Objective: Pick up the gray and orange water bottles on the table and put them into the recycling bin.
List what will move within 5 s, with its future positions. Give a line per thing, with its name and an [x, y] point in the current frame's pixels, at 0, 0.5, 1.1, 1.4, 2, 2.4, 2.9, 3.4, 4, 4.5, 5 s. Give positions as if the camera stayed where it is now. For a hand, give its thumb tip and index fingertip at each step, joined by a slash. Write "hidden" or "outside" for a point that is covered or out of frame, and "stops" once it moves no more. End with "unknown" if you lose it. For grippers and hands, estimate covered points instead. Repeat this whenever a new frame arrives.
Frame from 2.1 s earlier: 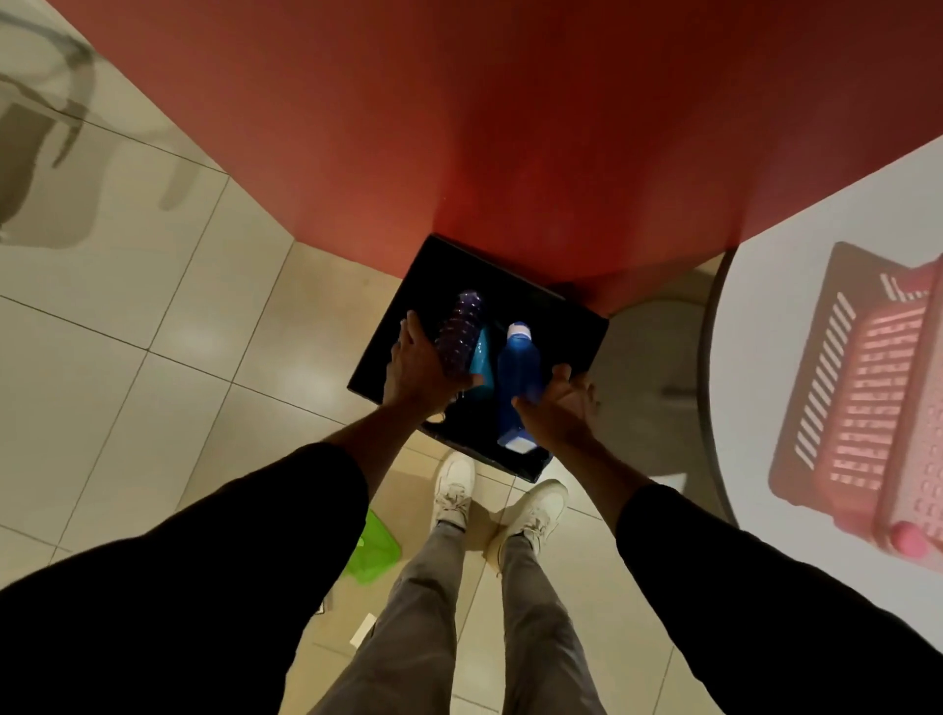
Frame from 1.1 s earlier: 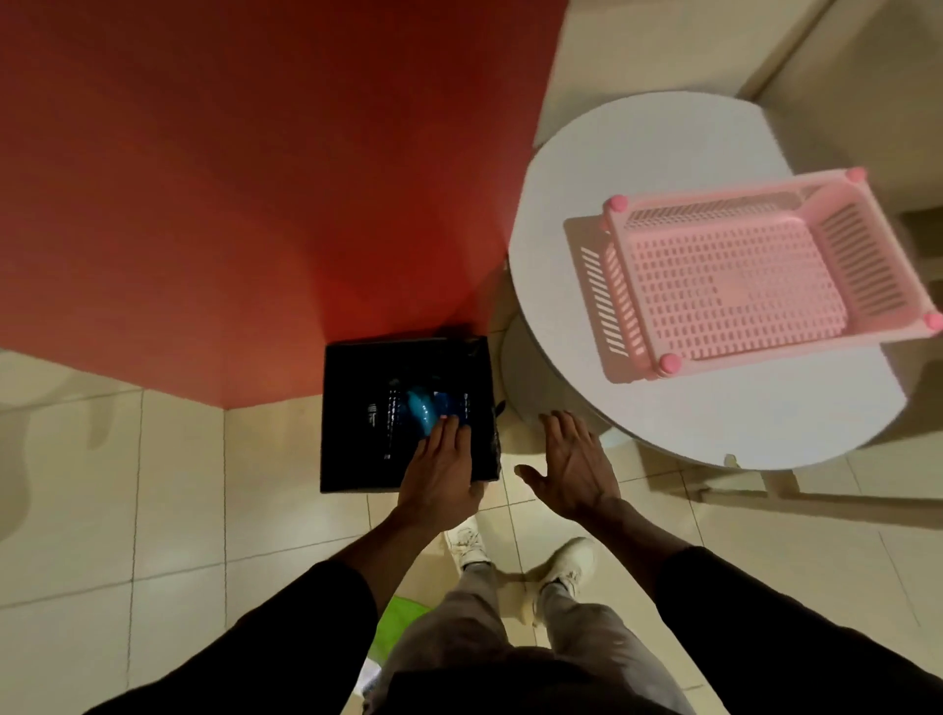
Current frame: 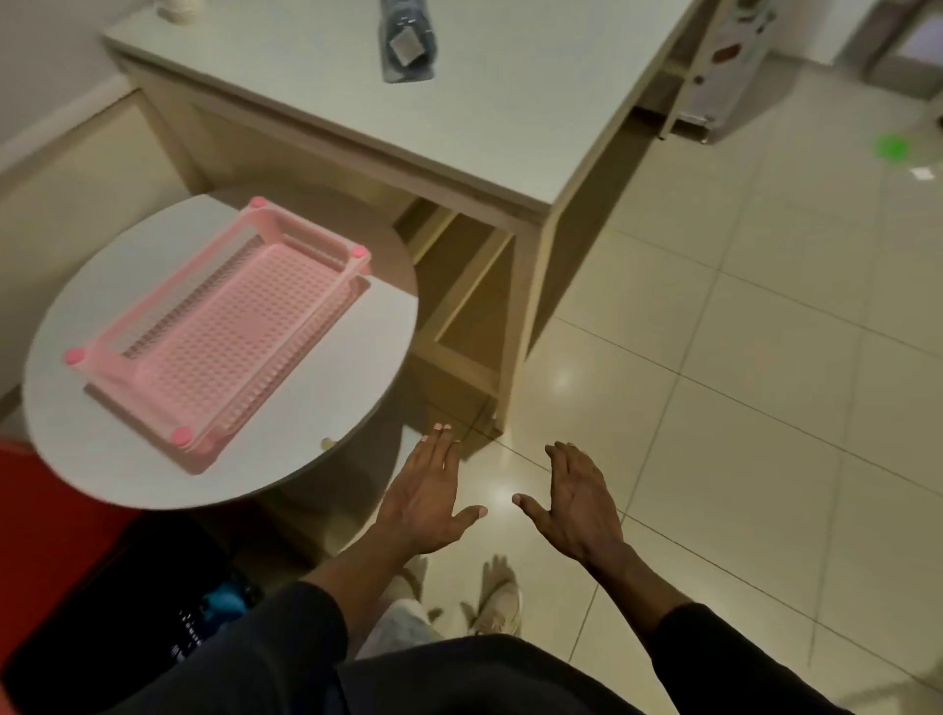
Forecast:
left hand: [489, 501]/[456, 435] [606, 432]/[591, 368] [682, 350]/[667, 300] [712, 319]/[687, 274] [780, 211]/[732, 175] [785, 130]/[745, 96] [774, 36]/outside outside outside outside outside
right hand: [517, 491]/[552, 448] [629, 428]/[669, 406] [711, 348]/[753, 338] [753, 319]/[787, 305] [815, 199]/[836, 176] [809, 119]/[826, 98] [790, 20]/outside outside outside outside outside

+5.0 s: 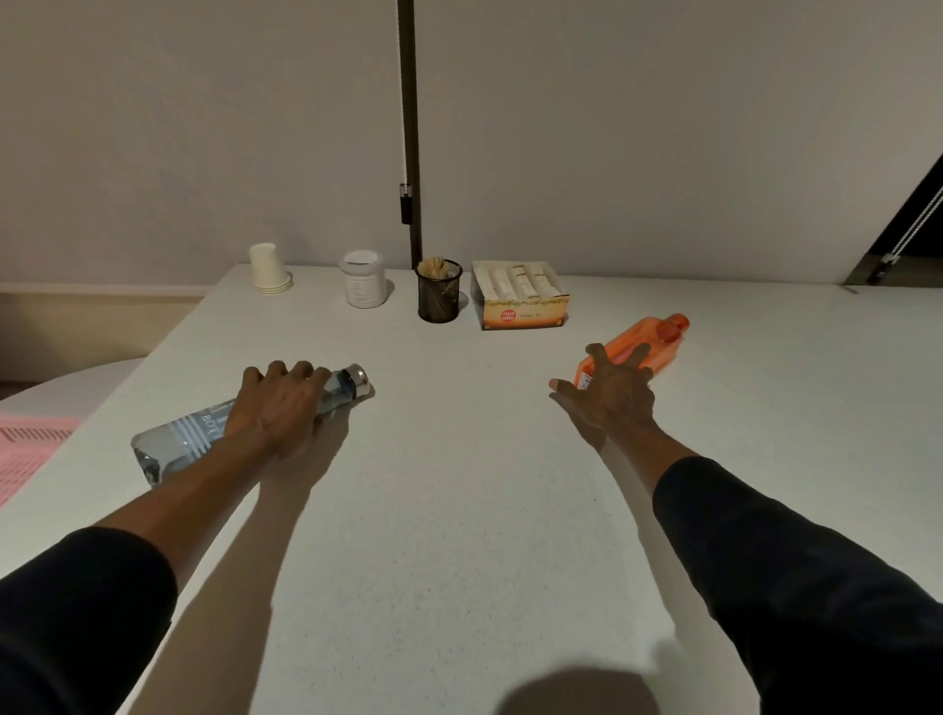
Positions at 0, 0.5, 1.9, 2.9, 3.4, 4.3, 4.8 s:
gray water bottle: [236, 423] [331, 443] outside hidden outside outside outside
orange water bottle: [637, 346] [610, 358] [327, 564] outside outside outside outside
left hand: [324, 413]/[321, 374] [371, 447]/[367, 366] outside unknown
right hand: [554, 386]/[593, 352] [569, 409]/[622, 362] outside/[347, 608] outside outside outside outside

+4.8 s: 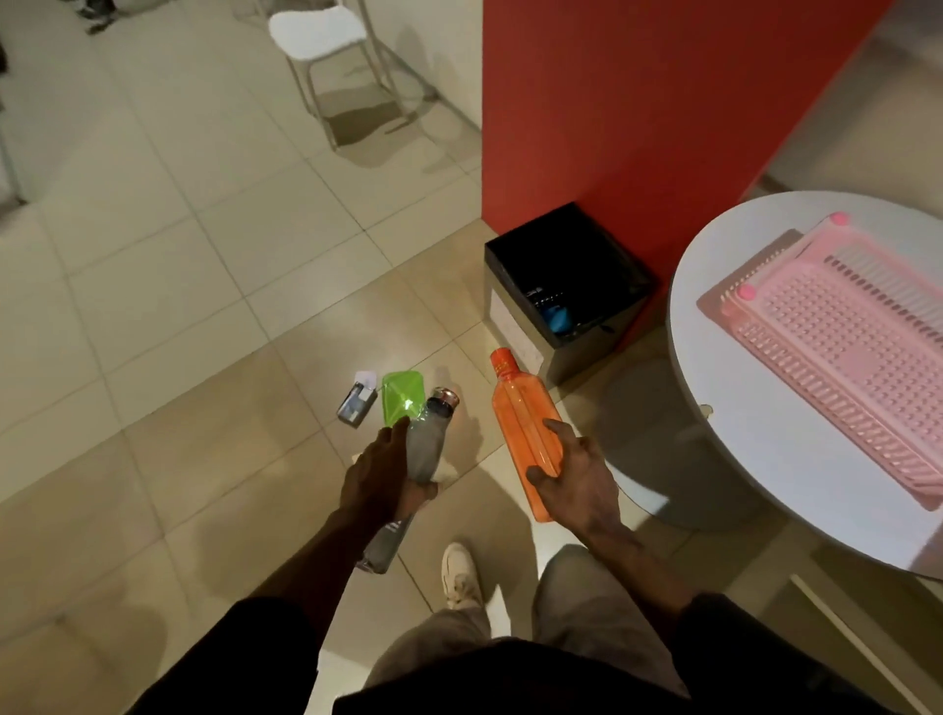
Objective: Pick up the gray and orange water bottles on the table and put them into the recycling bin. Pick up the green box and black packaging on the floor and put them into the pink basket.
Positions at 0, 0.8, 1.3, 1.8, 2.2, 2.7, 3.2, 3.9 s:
gray water bottle: [414, 472] [468, 329] [496, 290] [516, 277] [555, 274] [544, 289] [544, 289] hidden
orange water bottle: [528, 431] [572, 270] [588, 237] [578, 245] [590, 261] hidden hidden hidden
left hand: [447, 490]/[405, 417] [515, 297]/[481, 251] [531, 247]/[520, 218] [548, 234]/[542, 218] [578, 240]/[566, 218] [527, 253]/[527, 221] [484, 241]/[482, 207] [420, 303]/[391, 274]
right hand: [526, 466]/[553, 419] [564, 276]/[588, 280] [575, 239]/[604, 241] [569, 235]/[589, 256] [584, 257]/[601, 275] [548, 256]/[579, 260] [527, 224]/[565, 218] [482, 253]/[511, 233]

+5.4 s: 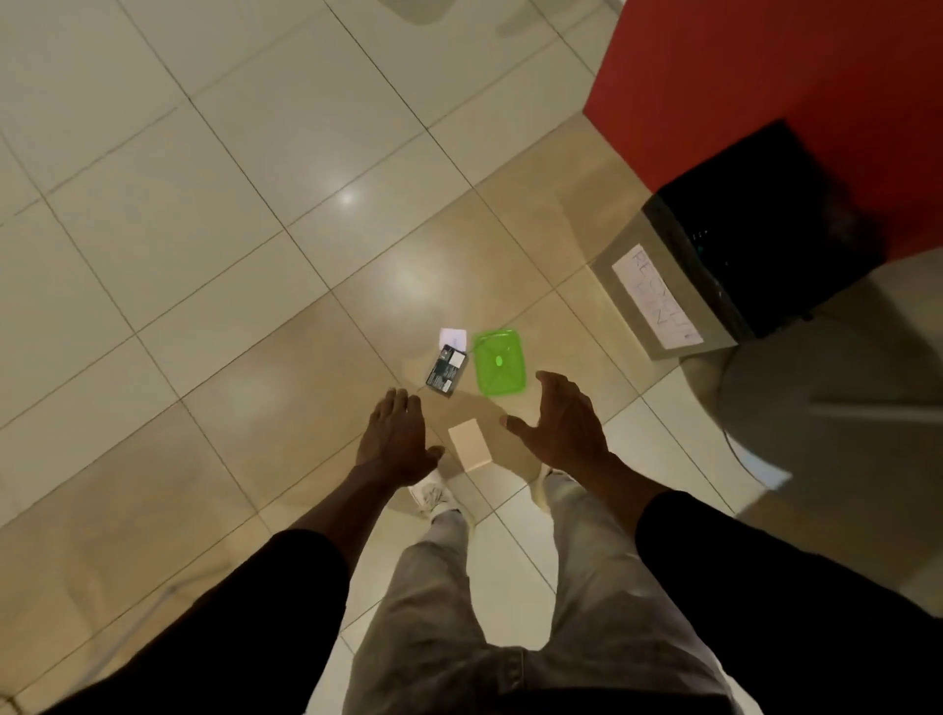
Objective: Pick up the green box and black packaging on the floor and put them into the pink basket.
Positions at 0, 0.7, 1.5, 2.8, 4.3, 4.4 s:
green plastic box lid: [500, 361] [500, 361] [500, 361] [496, 383] outside outside
small black packaging: [446, 370] [446, 370] [452, 363] [427, 384] [816, 508] [899, 522]
left hand: [444, 447]/[411, 398] [455, 409]/[432, 381] [457, 387]/[435, 362] [436, 426]/[406, 392] [858, 611]/[826, 522] [942, 629]/[906, 532]
right hand: [504, 418]/[543, 379] [505, 393]/[524, 368] [485, 391]/[526, 364] [529, 407]/[534, 402] outside outside

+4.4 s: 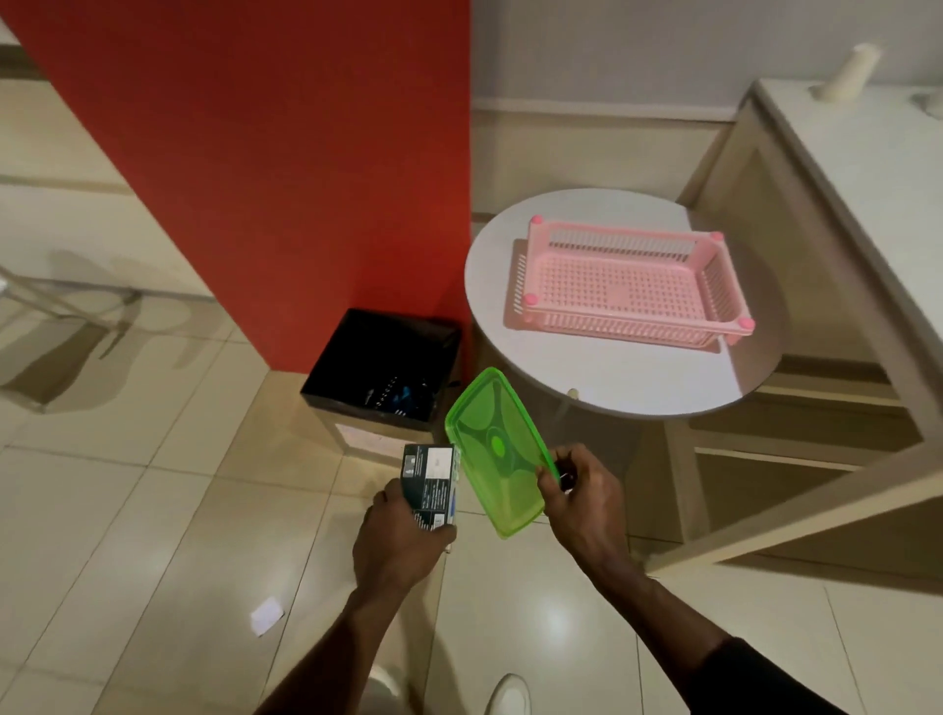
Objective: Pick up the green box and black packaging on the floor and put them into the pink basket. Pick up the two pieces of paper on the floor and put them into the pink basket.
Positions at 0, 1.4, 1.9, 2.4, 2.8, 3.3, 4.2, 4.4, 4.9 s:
green plastic box lid: [500, 450] [622, 294] [600, 304] [596, 305] [593, 300] [593, 300] [593, 300] hidden hidden
small black packaging: [430, 484] [556, 263] [552, 278] [548, 273] [549, 280] [549, 280] [549, 280] hidden hidden
left hand: [459, 528]/[417, 490] [579, 269]/[549, 243] [576, 284]/[552, 264] [582, 274]/[554, 270] [591, 274]/[565, 261] [530, 295]/[496, 272] [345, 607]/[284, 615] [313, 651]/[248, 675] [247, 685]/outside
right hand: [542, 473]/[549, 470] [646, 290]/[663, 281] [645, 306]/[644, 295] [639, 300]/[642, 289] [634, 300]/[645, 280] [557, 276]/[561, 257] [379, 540]/[371, 490] [337, 579]/[316, 525] [248, 597]/[228, 566]

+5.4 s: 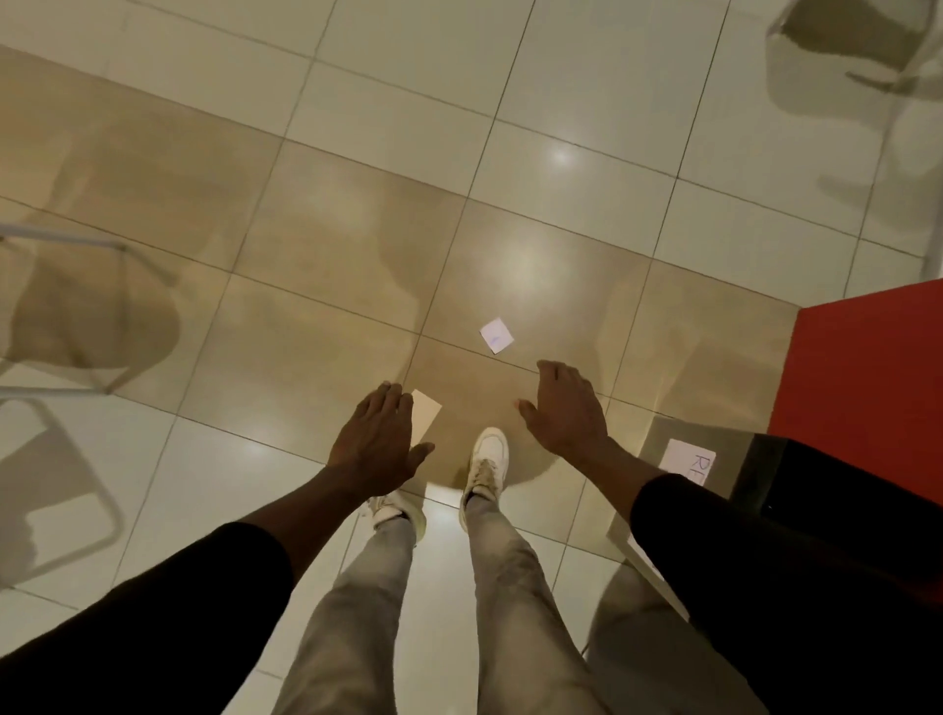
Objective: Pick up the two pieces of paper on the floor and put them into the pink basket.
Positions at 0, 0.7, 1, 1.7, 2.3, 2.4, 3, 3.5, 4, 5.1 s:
beige piece of paper: [423, 414] [423, 414] [427, 412] [419, 405] [411, 369] [419, 383] [484, 431] [566, 525] outside outside
small white paper note: [497, 335] [497, 335] [492, 331] [488, 354] [472, 353] [486, 358] [599, 433] [706, 633] outside outside
left hand: [433, 438]/[404, 390] [420, 416]/[407, 398] [428, 420]/[406, 397] [416, 408]/[404, 404] [407, 373]/[395, 364] [414, 381]/[401, 371] [488, 423]/[478, 404] [603, 540]/[596, 489] outside outside
right hand: [519, 399]/[544, 369] [487, 359]/[500, 344] [492, 347]/[507, 329] [489, 358]/[498, 355] [476, 356]/[486, 353] [490, 362]/[499, 359] [606, 445]/[625, 437] [717, 659]/[723, 678] outside outside

